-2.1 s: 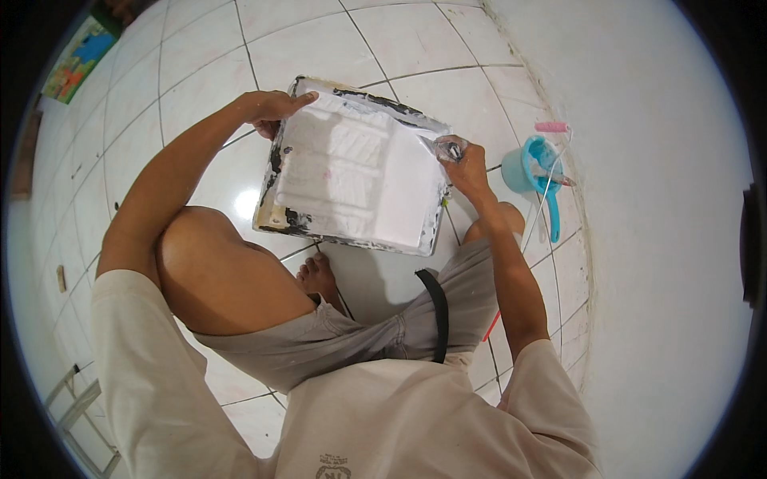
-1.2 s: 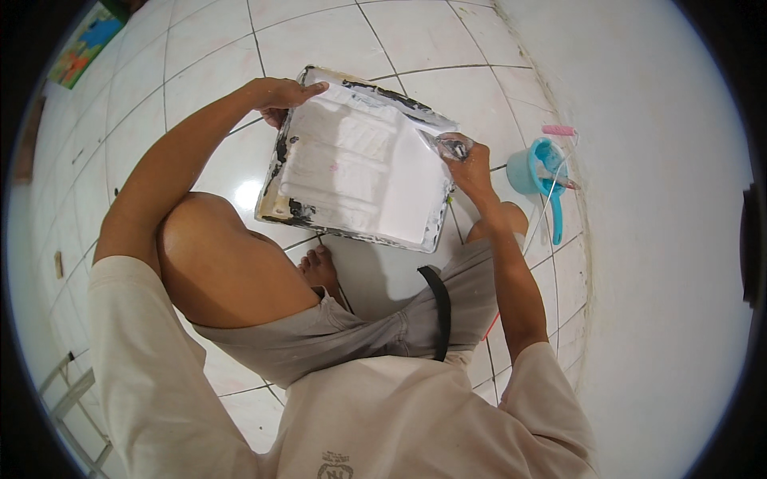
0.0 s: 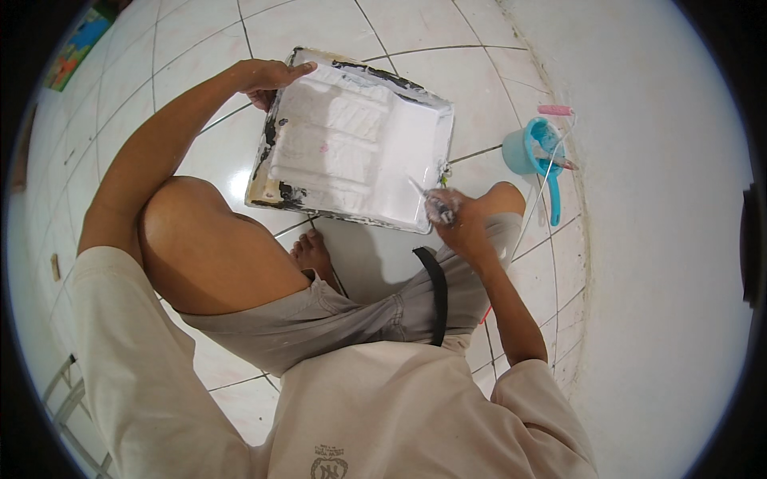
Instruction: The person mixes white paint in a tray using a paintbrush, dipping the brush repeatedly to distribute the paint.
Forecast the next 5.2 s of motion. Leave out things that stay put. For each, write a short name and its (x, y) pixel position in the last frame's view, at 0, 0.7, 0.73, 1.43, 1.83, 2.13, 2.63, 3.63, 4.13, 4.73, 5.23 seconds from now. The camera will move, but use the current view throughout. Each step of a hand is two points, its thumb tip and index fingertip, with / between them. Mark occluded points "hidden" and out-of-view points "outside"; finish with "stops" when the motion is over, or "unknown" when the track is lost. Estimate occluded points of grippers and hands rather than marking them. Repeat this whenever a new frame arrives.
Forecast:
black-handled paintbrush: (434, 204) (439, 200) (441, 197) (439, 177) (442, 160) (436, 140) (443, 129) (482, 141) (497, 131) (474, 146) (487, 154)
left hand: (320, 66)/(289, 97) (320, 63)/(287, 96) (319, 63)/(287, 95) (319, 66)/(289, 95) (317, 66)/(288, 97) (314, 65)/(280, 100) (316, 68)/(282, 101) (285, 81)/(275, 102) stops
right hand: (432, 210)/(432, 197) (436, 204)/(440, 196) (439, 200)/(443, 193) (432, 182)/(437, 176) (441, 157)/(444, 154) (438, 140)/(439, 133) (432, 131)/(434, 120) (501, 139)/(500, 138) (522, 141)/(520, 134) (499, 154)/(502, 146) (509, 163)/(515, 154)

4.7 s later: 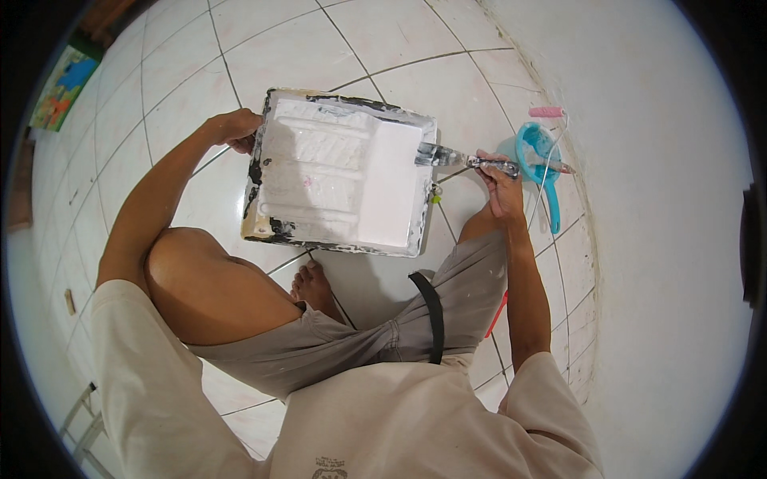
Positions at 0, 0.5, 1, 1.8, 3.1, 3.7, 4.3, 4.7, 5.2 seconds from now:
paint tray: (340, 172) (343, 173) (339, 175) (329, 206) (329, 158) (329, 166) (326, 205) (334, 192) (341, 197)
black-handled paintbrush: (463, 159) (477, 167) (561, 169) (530, 204) stops
left hand: (265, 120)/(260, 140) (268, 119)/(262, 137) (261, 120)/(255, 137) (261, 131)/(252, 136) (275, 89)/(275, 100) (229, 184)/(252, 169) (258, 252)/(283, 228) (263, 258)/(278, 238) (265, 256)/(281, 225)
right hand: (486, 167)/(488, 157) (496, 175)/(501, 165) (560, 170)/(567, 164) (518, 438)/(332, 136) (360, 86)/(379, 100) (367, 103)/(400, 101) (395, 121)/(417, 132) (477, 117)/(459, 121) (518, 320)/(529, 314)

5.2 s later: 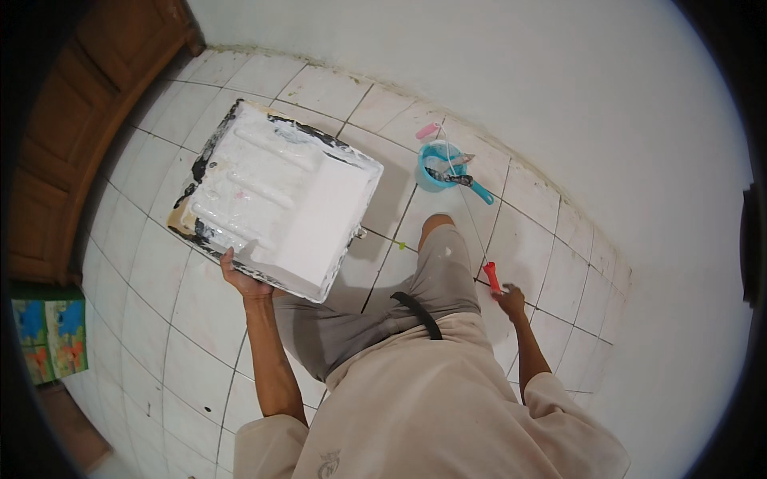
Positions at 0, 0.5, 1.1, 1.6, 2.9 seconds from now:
paint tray: (278, 200) (290, 193) (283, 199) (280, 211) (201, 240)
pink paint roller with red handle: (465, 201) (464, 203) (465, 216) (510, 260) (363, 431)
left hand: (228, 249)/(240, 230) (235, 241)/(239, 218) (224, 247)/(232, 229) (209, 253)/(235, 241) (156, 248)/(182, 227)
right hand: (492, 292)/(504, 284) (477, 280)/(496, 268) (472, 290)/(479, 290) (479, 374)/(496, 372) (335, 429)/(335, 423)

